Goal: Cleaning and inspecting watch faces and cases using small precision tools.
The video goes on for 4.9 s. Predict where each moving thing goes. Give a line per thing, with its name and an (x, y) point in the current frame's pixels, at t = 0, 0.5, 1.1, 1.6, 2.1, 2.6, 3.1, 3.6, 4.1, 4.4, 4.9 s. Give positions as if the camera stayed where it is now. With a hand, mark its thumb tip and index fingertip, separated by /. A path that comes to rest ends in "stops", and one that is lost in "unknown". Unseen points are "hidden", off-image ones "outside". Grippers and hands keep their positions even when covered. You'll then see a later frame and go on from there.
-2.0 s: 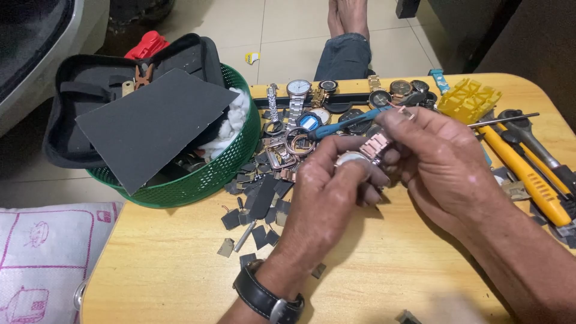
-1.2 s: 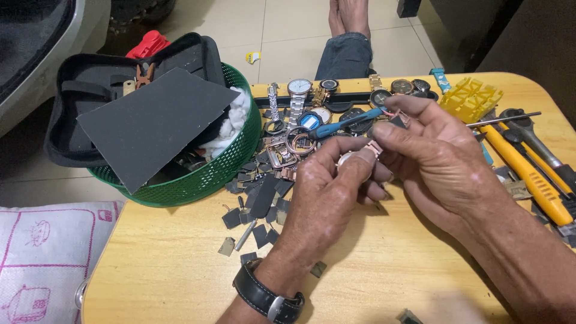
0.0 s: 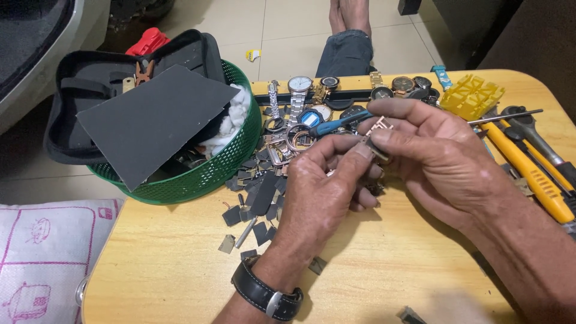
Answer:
rose-gold metal-link watch: (362, 148) (370, 150) (356, 149) (342, 150) (329, 150) (337, 146) (346, 148) (349, 143) (349, 143) (337, 148) (335, 146)
small folded sandpaper piece: (376, 148) (381, 132) (398, 118) (369, 143) (365, 141) (359, 147) (361, 143) (373, 134) (364, 152) (371, 159) (371, 152)
left hand: (367, 155)/(370, 150) (375, 159)/(377, 150) (363, 160)/(357, 134) (348, 155)/(333, 124) (345, 154)/(326, 119) (338, 139)/(333, 112) (338, 138)/(332, 113) (355, 149)/(352, 120) (350, 146)/(348, 124) (326, 137)/(325, 117) (320, 135)/(318, 114)
right hand: (386, 134)/(373, 102) (392, 125)/(390, 104) (410, 111)/(407, 98) (378, 137)/(370, 129) (368, 151)/(372, 145) (360, 163)/(370, 174) (373, 145)/(370, 169) (381, 143)/(377, 156) (363, 165)/(375, 182) (366, 172)/(355, 172) (372, 165)/(359, 168)

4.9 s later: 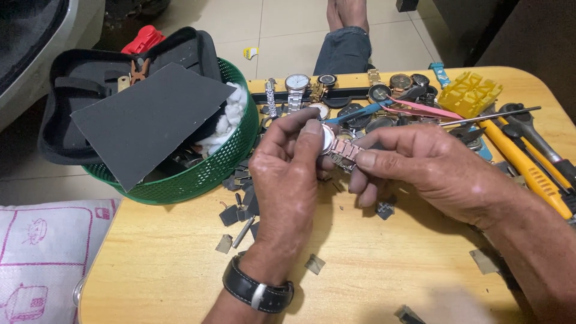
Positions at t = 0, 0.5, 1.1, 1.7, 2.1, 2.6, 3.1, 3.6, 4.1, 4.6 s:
rose-gold metal-link watch: (333, 144) (346, 144) (368, 165) (380, 172) (349, 152) (343, 154) (367, 158) (373, 160) (371, 159) (363, 168)
small folded sandpaper piece: (369, 150) (390, 127) (398, 119) (401, 116) (377, 130) (354, 137) (375, 123) (389, 112) (390, 117) (372, 134)
left hand: (318, 133)/(315, 113) (336, 141)/(335, 131) (369, 160)/(370, 161) (379, 168)/(383, 165) (345, 144)/(353, 125) (357, 156)/(363, 131) (380, 171)/(369, 116) (384, 179)/(373, 122) (377, 177)/(374, 134) (361, 153)/(368, 150)
right hand: (370, 163)/(357, 166) (390, 138)/(379, 129) (395, 125)/(388, 87) (414, 101)/(414, 96) (393, 119)/(389, 110) (371, 136)/(370, 144) (391, 119)/(381, 152) (404, 111)/(398, 130) (403, 116)/(395, 118) (383, 129)/(372, 111)

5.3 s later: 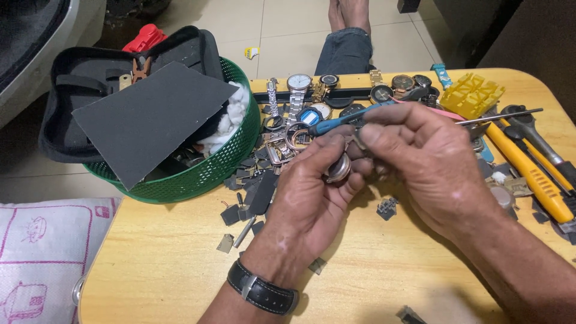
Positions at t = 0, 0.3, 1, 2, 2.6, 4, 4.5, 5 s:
rose-gold metal-link watch: (340, 164) (334, 165) (352, 155) (369, 159) (380, 166) (362, 156) (354, 152) (356, 144)
small folded sandpaper piece: (359, 140) (346, 142) (394, 114) (367, 132) (381, 123) (373, 132) (370, 132) (387, 117)
left hand: (332, 139)/(349, 128) (333, 135)/(347, 132) (373, 158)/(372, 164) (371, 159)/(377, 120) (382, 180)/(370, 130) (377, 161)/(374, 163) (362, 153)/(365, 155) (354, 150)/(359, 145)
right hand: (375, 135)/(369, 116) (362, 146)/(349, 147) (409, 109)/(407, 105) (382, 130)/(371, 137) (396, 118)/(379, 134) (387, 131)/(377, 128) (383, 128)/(375, 129) (403, 109)/(396, 118)

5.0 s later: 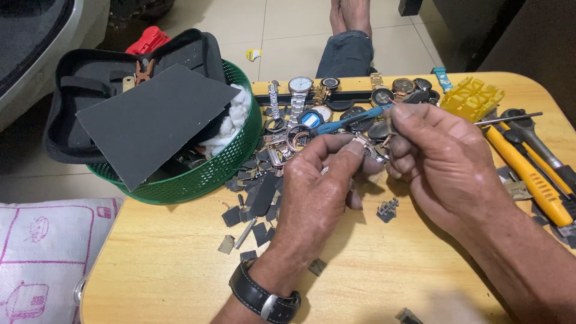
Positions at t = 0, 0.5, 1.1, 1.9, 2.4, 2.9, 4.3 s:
rose-gold metal-link watch: (358, 146) (359, 161) (371, 145) (353, 166) (356, 161) (366, 163) (359, 161)
small folded sandpaper piece: (390, 119) (368, 138) (382, 129) (353, 145) (358, 143) (375, 134) (376, 132)
left hand: (357, 152)/(362, 147) (365, 162)/(375, 156) (358, 152)/(372, 139) (359, 155)/(361, 139) (371, 174)/(332, 118) (375, 175)/(343, 121) (372, 164)/(371, 153)
right hand: (405, 111)/(398, 121) (381, 134)/(371, 151) (392, 127)/(379, 136) (368, 142)/(370, 132) (368, 146)/(364, 150) (385, 132)/(378, 132) (390, 129)/(383, 136)

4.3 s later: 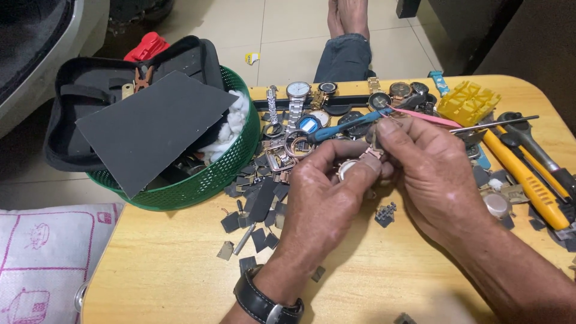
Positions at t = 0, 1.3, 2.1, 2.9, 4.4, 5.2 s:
rose-gold metal-link watch: (357, 164) (344, 168) (333, 161) (327, 154) (346, 148) (343, 152)
small folded sandpaper piece: (373, 135) (363, 145) (354, 129) (351, 124) (362, 117) (358, 114)
left hand: (370, 168)/(369, 156) (364, 168)/(360, 156) (362, 152)/(363, 145) (349, 142)/(347, 123) (365, 148)/(361, 104) (369, 142)/(363, 110)
right hand: (388, 132)/(381, 140) (373, 143)/(368, 136) (364, 130)/(360, 134) (364, 129)/(355, 150) (372, 119)/(360, 137) (367, 114)/(355, 142)

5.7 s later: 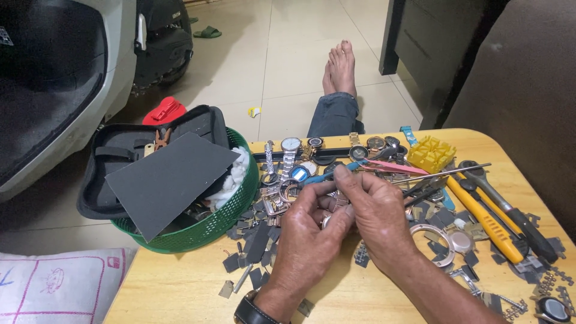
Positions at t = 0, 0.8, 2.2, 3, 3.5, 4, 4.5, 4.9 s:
rose-gold metal-link watch: (329, 212) (330, 205) (329, 207) (324, 207) (311, 202) (295, 194) (297, 193) (303, 191)
small folded sandpaper piece: (336, 177) (335, 179) (344, 178) (342, 183) (342, 181) (326, 204) (316, 206) (317, 209)
left hand: (352, 212)/(342, 189) (344, 206)/(344, 190) (339, 207)/(344, 202) (334, 206)/(335, 206) (325, 201)/(305, 183) (298, 195)/(274, 172) (302, 194)/(291, 170) (309, 195)/(300, 174)
right hand: (343, 177)/(338, 196) (341, 177)/(334, 201) (350, 175)/(345, 186) (350, 180)/(348, 188) (350, 176)/(346, 188) (327, 209)/(333, 213) (321, 213)/(318, 210) (319, 214)/(322, 225)

